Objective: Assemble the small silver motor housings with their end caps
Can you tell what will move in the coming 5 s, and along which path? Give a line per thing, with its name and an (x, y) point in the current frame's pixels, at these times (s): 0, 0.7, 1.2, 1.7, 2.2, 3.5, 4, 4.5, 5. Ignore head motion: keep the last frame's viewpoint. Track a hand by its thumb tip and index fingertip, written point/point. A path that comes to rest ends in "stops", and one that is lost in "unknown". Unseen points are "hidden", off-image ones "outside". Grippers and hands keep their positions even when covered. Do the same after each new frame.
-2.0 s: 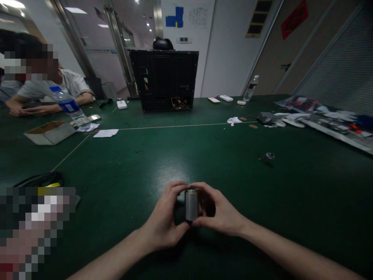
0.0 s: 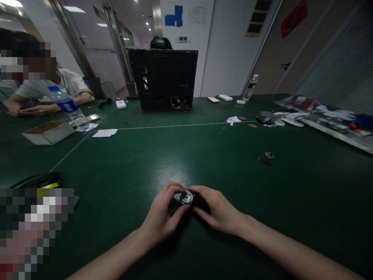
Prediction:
left hand: (186, 204)/(188, 197) (188, 205)/(193, 197) (183, 194)/(188, 190) (183, 189)/(185, 203) (183, 191)/(184, 205) (189, 208)/(187, 196) (188, 202)/(189, 193) (188, 199)/(192, 210) (188, 199)/(191, 207)
right hand: (196, 211)/(186, 192) (195, 212)/(184, 193) (194, 219)/(186, 183) (194, 206)/(184, 189) (196, 198)/(185, 188) (200, 206)/(187, 194) (197, 217)/(186, 187) (192, 223)/(188, 191) (196, 213)/(189, 191)

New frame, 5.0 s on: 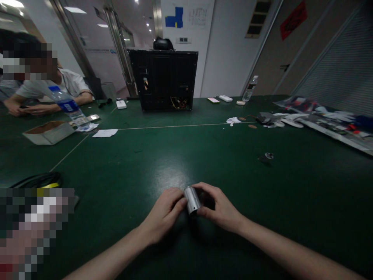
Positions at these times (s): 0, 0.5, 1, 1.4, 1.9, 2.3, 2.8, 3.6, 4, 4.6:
left hand: (188, 199)/(191, 207) (190, 221)/(191, 188) (189, 222)/(189, 189) (189, 221)/(190, 190) (192, 224)/(192, 191) (191, 221)/(190, 190) (189, 221)/(192, 194) (193, 221)/(191, 195) (193, 219)/(193, 194) (187, 210)/(191, 187)
right hand: (196, 213)/(189, 192) (199, 224)/(191, 188) (197, 228)/(189, 187) (196, 227)/(189, 188) (195, 229)/(188, 188) (197, 228)/(190, 187) (194, 232)/(190, 190) (196, 217)/(186, 188) (196, 225)/(186, 190) (198, 212)/(189, 188)

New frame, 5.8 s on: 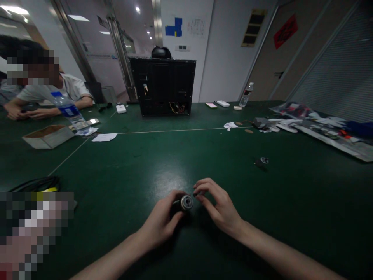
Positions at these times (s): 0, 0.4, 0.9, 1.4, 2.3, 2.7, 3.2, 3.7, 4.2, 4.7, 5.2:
large silver cylindrical motor housing: (185, 203) (182, 199) (182, 200) (212, 171) (285, 178) stops
tiny metal ring: hidden hidden hidden (192, 203) (192, 203) (185, 201) (185, 200) (184, 203) stops
left hand: (183, 213)/(189, 199) (183, 208)/(186, 196) (182, 216)/(182, 188) (184, 217)/(180, 187) (184, 218)/(184, 193) (182, 217)/(185, 197) (182, 209)/(185, 201) (180, 204)/(185, 204) (180, 205)/(184, 204) (181, 206)/(185, 206) (181, 207)/(187, 205)
right hand: (199, 196)/(195, 196) (195, 202)/(192, 202) (189, 210)/(184, 191) (212, 178)/(212, 169) (232, 182)/(231, 167) (188, 203)/(186, 204) (185, 197)/(186, 203) (185, 198)/(183, 203) (185, 201)/(183, 204) (186, 206)/(186, 203) (186, 205)/(185, 206)

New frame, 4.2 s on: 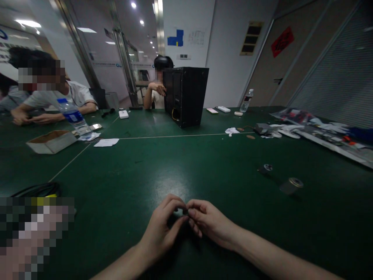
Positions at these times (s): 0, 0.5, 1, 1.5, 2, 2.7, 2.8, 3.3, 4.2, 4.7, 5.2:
small slotted grey motor: (266, 169) (266, 169) (266, 169) (266, 169) (266, 169) (266, 169) (266, 169) (266, 169) (266, 169) (266, 171) (237, 168)
tiny metal ring: (188, 213) (189, 215) (188, 215) (189, 215) (188, 215) (201, 194) (216, 180) (293, 181) (294, 181) hidden hidden
right hand: (188, 211)/(186, 214) (189, 216)/(189, 213) (189, 215)/(188, 216) (189, 214)/(186, 216) (189, 218)/(188, 215) (201, 198)/(203, 193) (218, 182)/(219, 180) (298, 179)/(303, 181) (298, 180)/(299, 182) (267, 172)/(268, 163) (245, 171)/(239, 164)

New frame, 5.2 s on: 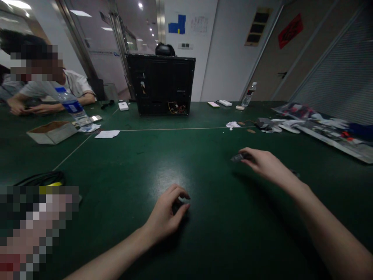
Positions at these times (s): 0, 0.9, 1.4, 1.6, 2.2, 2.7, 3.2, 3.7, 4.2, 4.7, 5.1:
small slotted grey motor: (238, 158) (190, 202) (193, 199) (194, 198) (193, 194) (193, 193) (192, 195) (192, 196) (195, 197) stops
left hand: (187, 205)/(191, 202) (191, 217)/(194, 193) (191, 219)/(190, 184) (191, 215)/(190, 185) (185, 207)/(189, 190) (185, 206)/(189, 187) (183, 207)/(188, 190) (186, 208)/(189, 194) (185, 207)/(190, 193) stops
right hand: (245, 163)/(239, 156) (195, 213)/(185, 200) (195, 203)/(189, 187) (196, 198)/(189, 184) (193, 212)/(190, 183) (194, 208)/(191, 182) (197, 209)/(191, 183) (195, 211)/(189, 186) (195, 211)/(190, 183) (196, 211)/(193, 184) (197, 212)/(194, 185)

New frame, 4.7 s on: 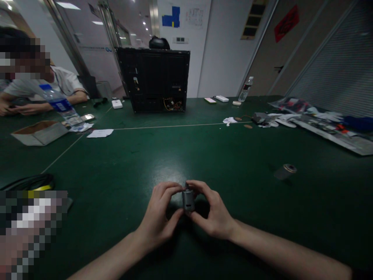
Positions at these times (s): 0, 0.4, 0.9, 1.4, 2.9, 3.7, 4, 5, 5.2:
left hand: (178, 208)/(185, 192) (179, 207)/(185, 192) (179, 207)/(184, 191) (179, 208)/(184, 192) (182, 214)/(187, 196) (179, 215)/(184, 198) (178, 213)/(183, 198) (179, 204)/(181, 193) (178, 205)/(178, 189)
right hand: (190, 212)/(187, 184) (191, 213)/(187, 185) (191, 213)/(188, 184) (192, 213)/(188, 185) (189, 213)/(186, 187) (184, 221)/(183, 189) (186, 217)/(183, 189) (198, 205)/(183, 196) (198, 207)/(183, 193)

